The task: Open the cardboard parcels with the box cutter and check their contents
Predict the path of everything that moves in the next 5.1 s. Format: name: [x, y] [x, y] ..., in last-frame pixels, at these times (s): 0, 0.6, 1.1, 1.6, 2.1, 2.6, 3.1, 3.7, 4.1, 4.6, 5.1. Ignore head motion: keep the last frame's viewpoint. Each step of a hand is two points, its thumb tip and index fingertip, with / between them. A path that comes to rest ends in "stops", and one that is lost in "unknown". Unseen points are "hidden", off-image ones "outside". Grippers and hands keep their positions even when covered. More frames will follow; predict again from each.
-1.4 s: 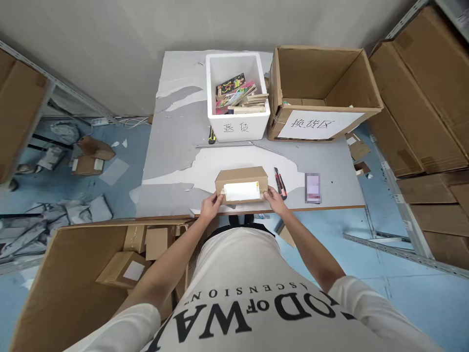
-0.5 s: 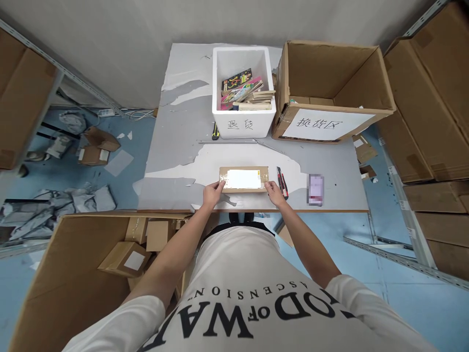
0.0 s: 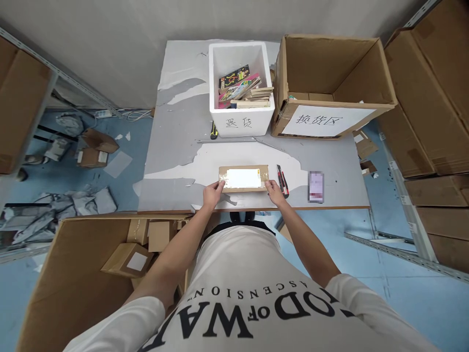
left hand: [224, 182]/[224, 187] [224, 182]/[223, 187] [224, 182]/[223, 185] [224, 181]/[223, 185] [223, 181]/[223, 185] [224, 181]/[223, 185] [223, 182]/[223, 184] [223, 182]/[223, 182] [222, 181]/[222, 181] [222, 181]/[221, 180] [214, 182]/[219, 180]

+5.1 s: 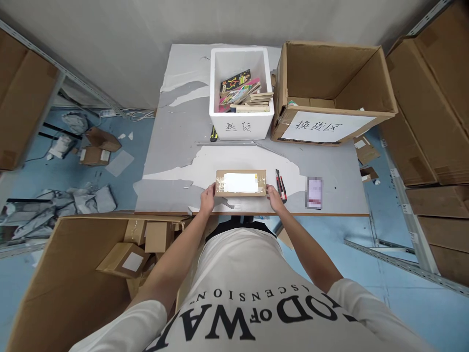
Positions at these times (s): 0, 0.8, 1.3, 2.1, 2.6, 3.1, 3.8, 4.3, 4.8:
left hand: [212, 186]/[216, 183] [220, 188]/[222, 188] [222, 184]/[222, 189] [219, 191]/[220, 189] [221, 181]/[221, 188] [217, 189]/[218, 184] [219, 185]/[219, 193] [221, 182]/[219, 193] [226, 200]/[224, 194]
right hand: [268, 188]/[264, 186] [263, 191]/[263, 189] [260, 185]/[261, 188] [261, 194]/[261, 189] [261, 182]/[263, 187] [267, 193]/[267, 183] [262, 184]/[263, 188] [262, 181]/[262, 187] [259, 201]/[261, 190]

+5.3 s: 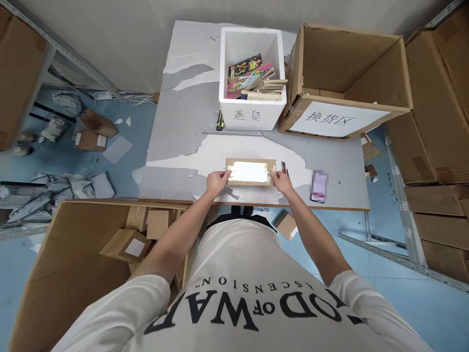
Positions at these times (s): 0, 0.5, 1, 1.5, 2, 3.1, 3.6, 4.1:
red and black box cutter: [284, 170] [284, 170] [285, 158] [206, 158] [257, 161] [302, 180] [302, 178] [288, 210]
left hand: [231, 171]/[228, 180] [246, 189]/[245, 175] [247, 192]/[248, 178] [247, 193]/[248, 178] [246, 193]/[247, 178] [253, 189]/[251, 161] [254, 186]/[252, 158] [257, 180]/[251, 154]
right hand: [271, 172]/[271, 177] [273, 169]/[272, 173] [288, 170]/[290, 167] [252, 172]/[237, 167] [288, 173]/[271, 170] [289, 193]/[293, 180] [289, 196]/[286, 183] [291, 221]/[289, 209]

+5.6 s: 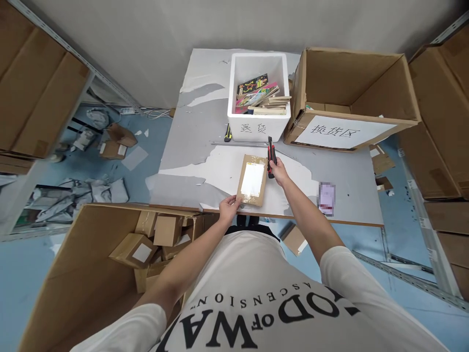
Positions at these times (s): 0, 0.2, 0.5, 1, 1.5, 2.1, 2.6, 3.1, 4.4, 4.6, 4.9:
red and black box cutter: hidden [272, 158] [281, 184] [272, 200] [291, 167] [290, 173] [288, 188] [287, 185] [289, 198] [289, 199] [302, 200]
left hand: [242, 199]/[239, 197] [241, 199]/[237, 196] [240, 176]/[236, 168] [249, 158]/[250, 157] [232, 172]/[231, 172] [237, 182]/[230, 169] [255, 197]/[255, 165] [255, 196]/[255, 165] [254, 192]/[255, 165] stops

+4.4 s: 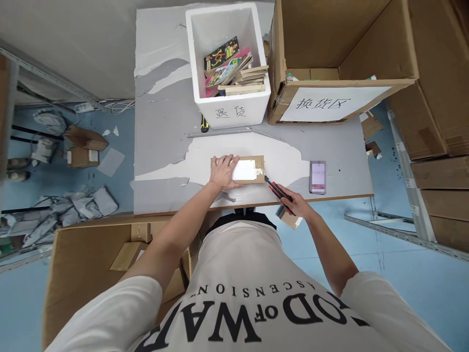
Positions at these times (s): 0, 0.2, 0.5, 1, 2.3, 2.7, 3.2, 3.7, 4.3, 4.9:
red and black box cutter: [278, 190] [278, 190] [293, 186] [275, 170] [278, 184] stops
left hand: [242, 185]/[239, 156] [243, 186]/[238, 156] [244, 185]/[238, 157] [241, 184]/[238, 167] [237, 198]/[235, 178] [221, 195]/[220, 165] [216, 186]/[218, 164] [222, 181]/[225, 172] [234, 184]/[230, 171] [233, 191]/[209, 163]
right hand: [281, 200]/[277, 184] [283, 200]/[280, 186] [293, 194]/[301, 183] [275, 180]/[276, 169] [248, 145]/[257, 140] [244, 184]/[238, 167] [252, 197]/[242, 187] [254, 183]/[245, 179] [257, 173]/[257, 169] [256, 181]/[265, 161]

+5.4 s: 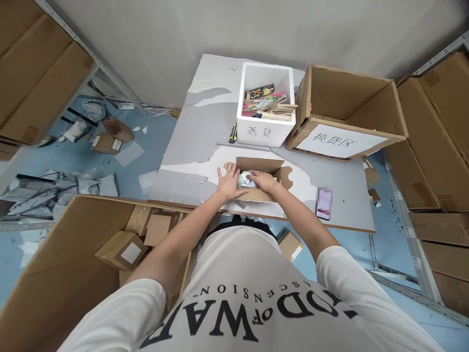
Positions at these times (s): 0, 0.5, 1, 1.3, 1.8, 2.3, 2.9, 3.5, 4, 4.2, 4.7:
crumpled white and blue packing paper: [247, 179] [249, 162] [215, 181] [218, 183] stops
pale green product box: [259, 185] [259, 185] [254, 180] [255, 180] [255, 180] [254, 180] [255, 181] [257, 180] [258, 178] [257, 179] [264, 172]
left hand: [248, 189]/[241, 170] [244, 168]/[244, 154] [218, 187]/[215, 179] [223, 185]/[213, 172] [259, 196]/[254, 188] [258, 200]/[252, 190] [257, 202]/[249, 192] [257, 202]/[249, 191] [247, 197]/[247, 187] [244, 188]/[246, 187] [244, 189]/[247, 185]
right hand: [255, 182]/[247, 178] [255, 169]/[251, 155] [274, 183]/[269, 180] [274, 183]/[269, 180] [271, 191]/[266, 176] [272, 190]/[263, 176] [271, 193]/[265, 179] [272, 193]/[268, 181] [272, 192]/[267, 178] [272, 191]/[266, 178] [272, 179]/[272, 163]

